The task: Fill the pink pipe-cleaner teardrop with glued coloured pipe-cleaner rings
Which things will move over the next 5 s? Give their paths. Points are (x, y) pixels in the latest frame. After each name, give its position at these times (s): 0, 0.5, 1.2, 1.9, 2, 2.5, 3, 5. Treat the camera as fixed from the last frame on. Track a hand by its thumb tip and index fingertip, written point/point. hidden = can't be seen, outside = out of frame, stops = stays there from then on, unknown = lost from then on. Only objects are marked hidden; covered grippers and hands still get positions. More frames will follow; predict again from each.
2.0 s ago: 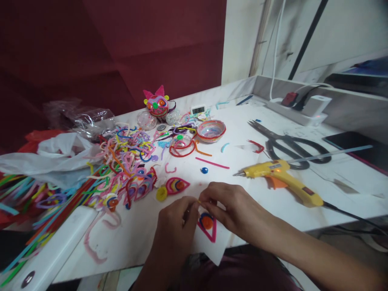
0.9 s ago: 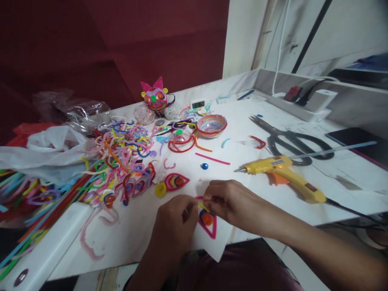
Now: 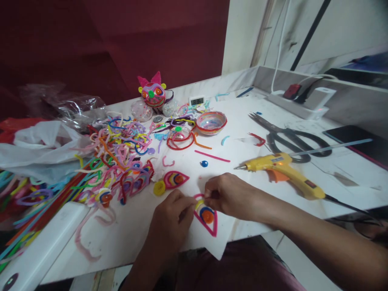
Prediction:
short yellow pipe-cleaner piece: (201, 203) (202, 202) (203, 204) (201, 204) (200, 203) (201, 195) (195, 177) (190, 180)
left hand: (191, 204)/(199, 205) (194, 206)/(203, 202) (195, 206)/(203, 205) (195, 205)/(201, 206) (195, 204)/(201, 206) (194, 191)/(195, 199) (190, 175)/(190, 183) (183, 181)/(186, 183)
right hand: (210, 201)/(208, 205) (210, 201)/(207, 205) (217, 207)/(210, 213) (209, 200)/(210, 207) (209, 200)/(210, 206) (216, 194)/(214, 197) (285, 175)/(288, 176) unknown

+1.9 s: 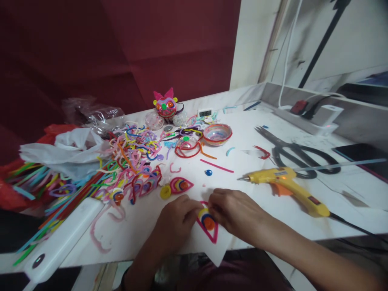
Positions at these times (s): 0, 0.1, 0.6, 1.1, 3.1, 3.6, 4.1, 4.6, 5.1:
yellow hot glue gun: (286, 180) (286, 180) (286, 180) (283, 178) hidden hidden (252, 204) (241, 198) (236, 203)
short yellow pipe-cleaner piece: (204, 210) (203, 209) (203, 201) (199, 183) (194, 186) stops
left hand: (198, 210)/(204, 213) (198, 210)/(204, 212) (198, 197)/(198, 204) (195, 182)/(194, 189) (188, 187)/(191, 189) stops
right hand: (212, 207)/(212, 214) (212, 208)/(213, 213) (218, 201)/(216, 204) (289, 189)/(293, 191) unknown

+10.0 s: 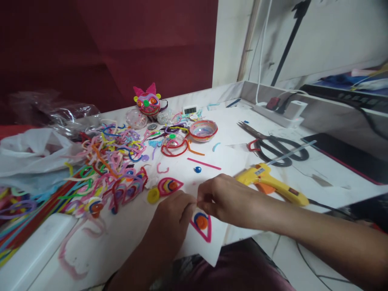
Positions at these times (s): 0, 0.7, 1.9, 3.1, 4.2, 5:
left hand: (191, 202)/(195, 215) (184, 207)/(190, 213) (186, 212)/(191, 218) (187, 211)/(193, 217) (189, 213)/(193, 219) (187, 221)/(192, 220)
right hand: (206, 205)/(202, 210) (203, 208)/(202, 209) (207, 204)/(202, 208) (213, 212)/(207, 216) (209, 232)/(203, 217) (213, 233)/(205, 220)

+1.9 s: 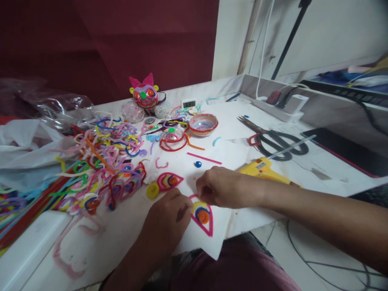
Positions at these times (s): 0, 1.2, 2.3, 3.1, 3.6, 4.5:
left hand: (186, 207)/(191, 212) (188, 206)/(194, 212) (190, 208)/(193, 214) (188, 215)/(193, 214) (187, 220)/(194, 215) (188, 223)/(192, 211)
right hand: (208, 198)/(203, 202) (214, 206)/(208, 211) (210, 226)/(204, 211) (215, 227)/(206, 215) (215, 225)/(205, 216) (217, 222)/(209, 218)

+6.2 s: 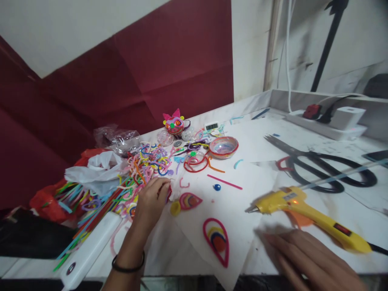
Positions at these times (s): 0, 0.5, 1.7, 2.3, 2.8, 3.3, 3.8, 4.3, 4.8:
short hot-pink pipe-cleaner strip: (225, 182) (225, 182) (215, 193) (218, 202) (216, 200) (215, 205) (219, 213) (218, 219) (217, 221)
left hand: (167, 183)/(171, 185) (178, 176)/(182, 177) (199, 197)/(205, 197) (208, 205)/(206, 213) (207, 205)/(213, 207) (206, 212)/(219, 212) (210, 222)/(218, 216) (206, 224)/(216, 225) (203, 227)/(216, 225)

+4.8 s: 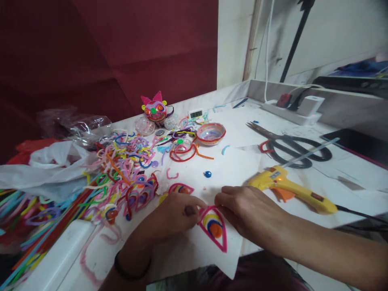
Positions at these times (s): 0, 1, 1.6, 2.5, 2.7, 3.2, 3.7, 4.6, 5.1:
left hand: (197, 218)/(210, 213) (206, 211)/(209, 219) (207, 209)/(209, 221) (202, 216)/(203, 221) (202, 215)/(206, 225) (194, 213)/(198, 218) (195, 214)/(200, 218) (201, 217)/(211, 216) (202, 216)/(214, 216)
right hand: (227, 208)/(226, 217) (222, 209)/(223, 219) (224, 212)/(222, 222) (221, 216)/(223, 225) (223, 221)/(225, 230) (220, 213)/(222, 223) (223, 214)/(224, 222) (223, 220)/(221, 227) (220, 219)/(225, 231)

